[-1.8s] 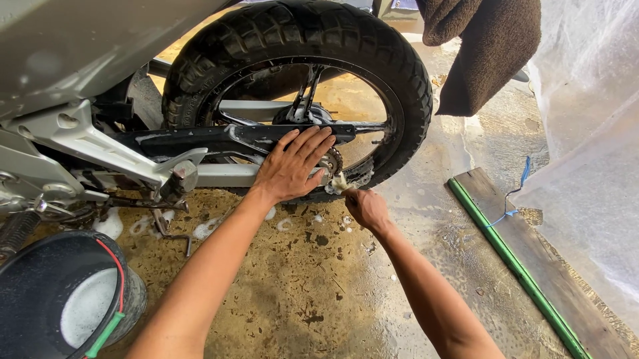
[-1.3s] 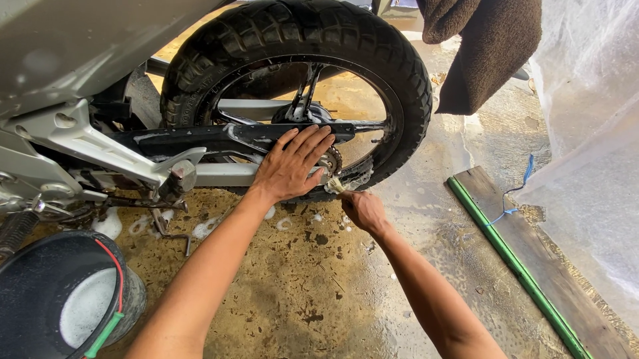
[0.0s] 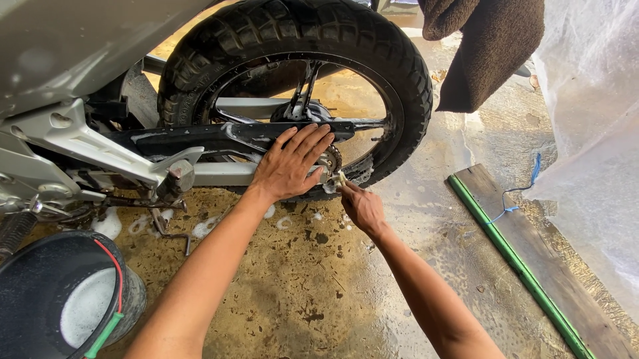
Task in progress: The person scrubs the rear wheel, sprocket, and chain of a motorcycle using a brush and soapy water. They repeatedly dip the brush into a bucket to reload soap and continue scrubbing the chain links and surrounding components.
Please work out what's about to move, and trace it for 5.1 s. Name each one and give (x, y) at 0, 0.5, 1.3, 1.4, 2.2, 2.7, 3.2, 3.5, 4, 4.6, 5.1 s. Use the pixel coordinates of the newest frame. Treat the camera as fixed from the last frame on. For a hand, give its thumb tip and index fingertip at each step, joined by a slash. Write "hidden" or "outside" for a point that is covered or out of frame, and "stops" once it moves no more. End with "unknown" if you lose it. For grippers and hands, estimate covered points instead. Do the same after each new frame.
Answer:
small scrub brush with pale bristles and black handle: (343, 183) (344, 182) (341, 187) (346, 181) (346, 180) (347, 179) (350, 181) (357, 175) (358, 174) (357, 178) (368, 174)
right hand: (344, 195)/(336, 187) (345, 193)/(337, 189) (344, 202)/(343, 202) (345, 193)/(342, 190) (350, 196)/(347, 195) (352, 196)/(349, 195) (355, 194)/(350, 191) (358, 189)/(352, 186) (361, 188)/(353, 182) (362, 193)/(357, 190) (370, 189)/(368, 186)

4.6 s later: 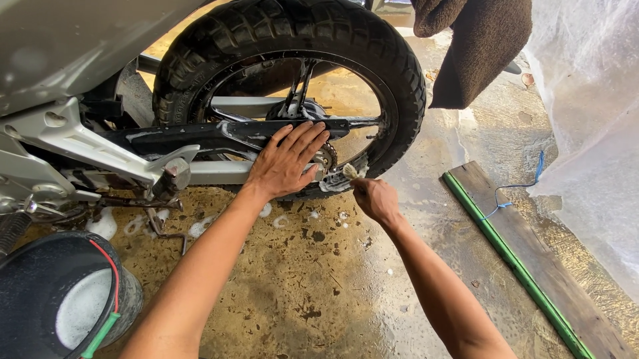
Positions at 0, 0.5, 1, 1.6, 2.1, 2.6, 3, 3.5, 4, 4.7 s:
small scrub brush with pale bristles and black handle: (353, 177) (364, 172) (365, 169) (351, 178) (345, 179) (341, 181) (335, 186) (336, 185) (357, 170) (360, 176)
right hand: (358, 192)/(353, 189) (366, 187)/(364, 184) (366, 183)/(361, 176) (358, 193)/(353, 189) (352, 194)/(350, 195) (345, 195)/(343, 196) (337, 200)/(337, 201) (341, 197)/(338, 196) (355, 183)/(356, 182) (362, 192)/(357, 187)

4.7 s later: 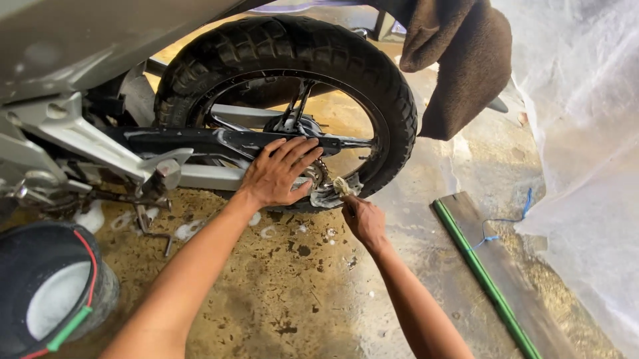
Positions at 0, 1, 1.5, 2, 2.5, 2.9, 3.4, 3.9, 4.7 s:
small scrub brush with pale bristles and black handle: (345, 192) (340, 194) (329, 213) (262, 246) (112, 269) (149, 251) (127, 257) (110, 244) (314, 219)
left hand: (310, 179)/(322, 148) (305, 183)/(315, 149) (267, 197)/(284, 171) (160, 263)/(168, 235) (88, 320)/(57, 293) (94, 308)/(68, 286) (108, 300)/(85, 276) (99, 304)/(72, 276) (218, 265)/(222, 223)
right hand: (345, 208)/(341, 203) (341, 208)/(336, 201) (331, 218)/(328, 214) (262, 257)/(262, 253) (127, 274)/(118, 273) (149, 257)/(160, 250) (129, 259)/(125, 261) (120, 248)/(118, 246) (311, 221)/(306, 219)

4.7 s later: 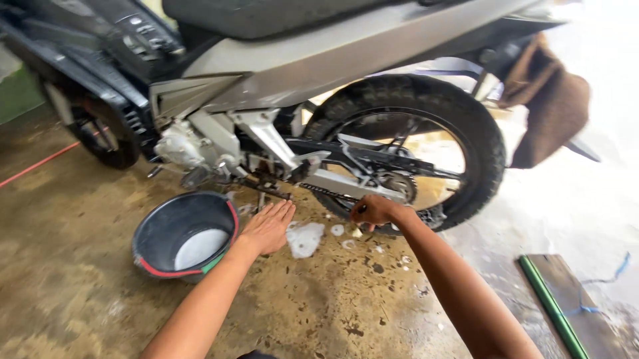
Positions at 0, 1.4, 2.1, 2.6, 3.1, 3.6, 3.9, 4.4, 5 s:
small scrub brush with pale bristles and black handle: (358, 221) (402, 220) (392, 222) stops
left hand: (282, 235)/(291, 207) (343, 222)/(367, 197) (335, 214)/(359, 189) (334, 215)/(358, 188) (332, 214)/(358, 190) (334, 214)/(359, 189) (331, 215)/(357, 189) stops
right hand: (355, 221)/(352, 221) (402, 226)/(399, 222) (392, 232)/(389, 230) stops

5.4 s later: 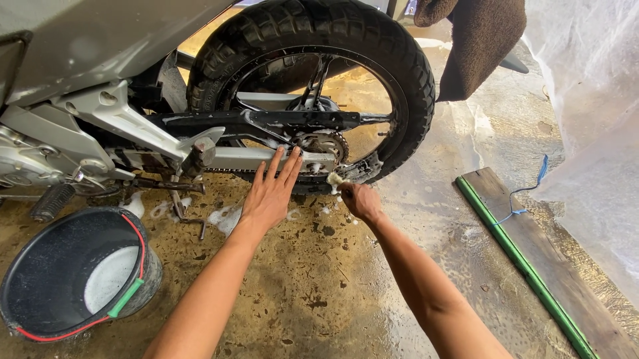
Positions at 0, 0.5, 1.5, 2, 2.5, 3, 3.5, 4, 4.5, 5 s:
right hand: (345, 193)/(341, 194) (345, 191)/(343, 191) (341, 186)/(333, 187) (341, 188)/(334, 189) (331, 204)/(329, 192) (341, 189)/(334, 185) (340, 195)/(334, 191) stops

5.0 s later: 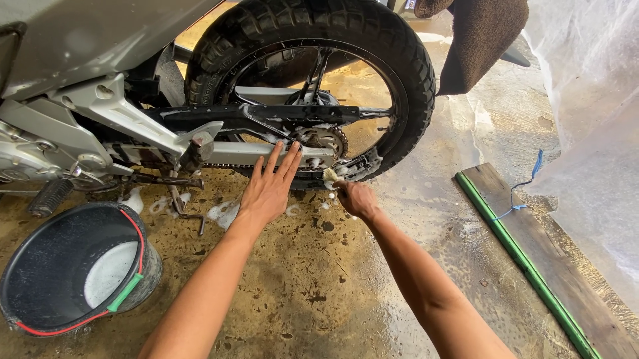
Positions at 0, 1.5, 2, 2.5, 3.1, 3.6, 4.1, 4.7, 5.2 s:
small scrub brush with pale bristles and black handle: (335, 179) (352, 172) (357, 171) (354, 171) (352, 174) (349, 174) (346, 177) (332, 182) (327, 182)
right hand: (341, 190)/(334, 188) (349, 184)/(346, 179) (355, 185)/(350, 177) (354, 187)/(348, 180) (352, 186)/(346, 179) (349, 185)/(344, 180) (346, 186)/(340, 179) (335, 195)/(333, 190) (330, 192)/(325, 188)

